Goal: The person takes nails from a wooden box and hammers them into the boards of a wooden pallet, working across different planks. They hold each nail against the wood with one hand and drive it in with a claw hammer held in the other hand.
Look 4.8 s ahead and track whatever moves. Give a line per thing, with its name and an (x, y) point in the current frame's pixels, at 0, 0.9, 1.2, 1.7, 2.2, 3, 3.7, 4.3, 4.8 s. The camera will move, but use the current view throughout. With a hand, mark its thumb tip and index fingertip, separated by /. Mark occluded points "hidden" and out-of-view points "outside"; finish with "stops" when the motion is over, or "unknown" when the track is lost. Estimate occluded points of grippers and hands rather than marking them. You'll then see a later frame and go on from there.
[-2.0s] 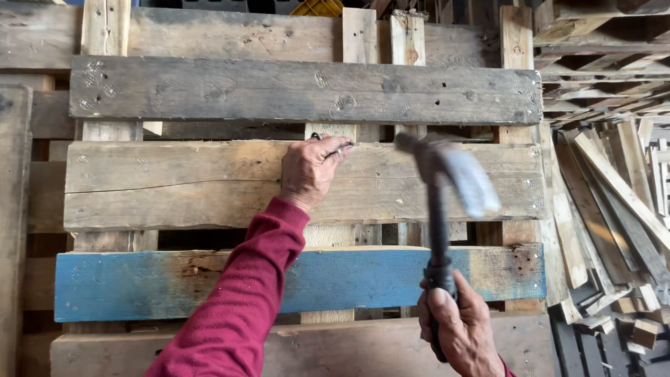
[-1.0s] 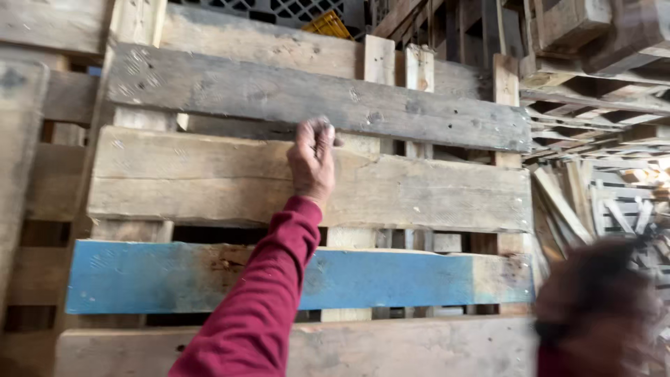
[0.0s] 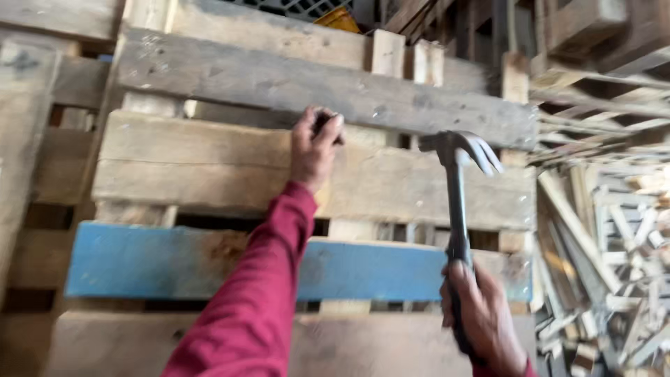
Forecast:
claw hammer with black grip: (457, 225) (415, 274) (423, 278) outside (634, 349) (486, 261) (407, 279) (427, 225) (452, 213)
bunch of dark nails: (322, 123) (321, 185) (325, 183) (307, 143) (289, 153) (310, 146) (323, 151) (320, 148) (297, 132)
left hand: (336, 110)/(333, 117) (352, 198)/(352, 192) (356, 201)/(354, 196) (315, 139)/(315, 131) (315, 138)/(309, 122) (314, 137)/(314, 133) (353, 160)/(352, 153) (346, 154)/(347, 156) (301, 131)/(297, 115)
right hand: (457, 265)/(446, 273) (416, 315)/(409, 322) (407, 325)/(400, 324) (474, 320)/(467, 307) (572, 336)/(528, 334) (476, 304)/(463, 303) (409, 311)/(407, 320) (442, 276)/(428, 284) (465, 249)/(454, 270)

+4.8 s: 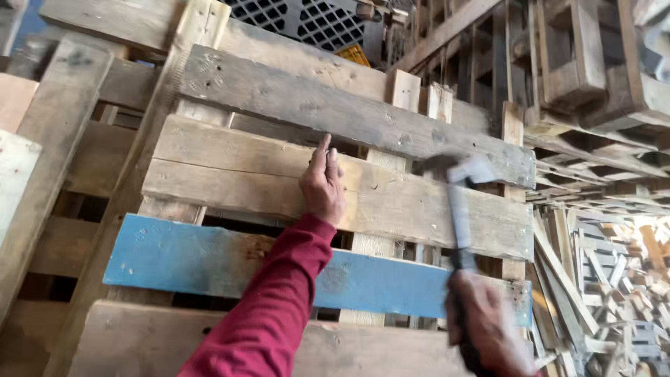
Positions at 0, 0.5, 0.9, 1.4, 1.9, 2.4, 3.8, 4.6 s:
claw hammer with black grip: (462, 243) (428, 262) (468, 271) (477, 262) outside outside outside outside
bunch of dark nails: (329, 157) (321, 163) (316, 163) (333, 215) (339, 274) (364, 259) (335, 235) (338, 232)
left hand: (333, 157)/(330, 143) (325, 155)/(323, 153) (328, 153)/(326, 159) (321, 185)/(333, 192) (357, 271)/(358, 272) (394, 274)/(392, 266) (339, 230)/(337, 220) (345, 227)/(345, 219)
right hand: (473, 276)/(461, 296) (447, 274)/(432, 287) (455, 280)/(444, 287) (447, 295)/(437, 293) outside outside outside outside

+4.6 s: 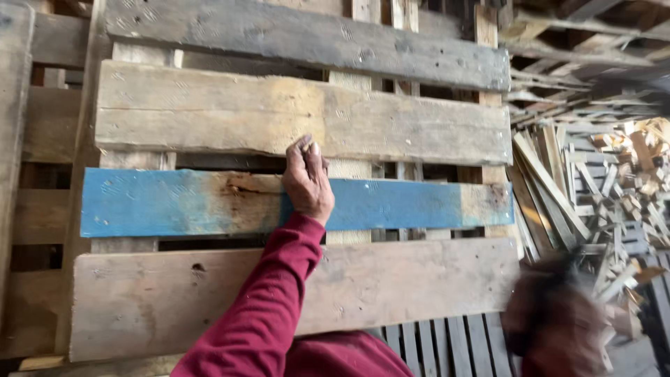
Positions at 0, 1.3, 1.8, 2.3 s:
claw hammer with black grip: (571, 262) (404, 267) (399, 303) (394, 309)
bunch of dark nails: (307, 153) (307, 231) (311, 195) (316, 201)
left hand: (312, 146)/(312, 140) (317, 209)/(321, 211) (344, 216)/(342, 208) (339, 220)/(340, 213)
right hand: (544, 282)/(513, 282) (413, 295)/(405, 309) (394, 334)/(384, 342) (399, 343)/(387, 345)

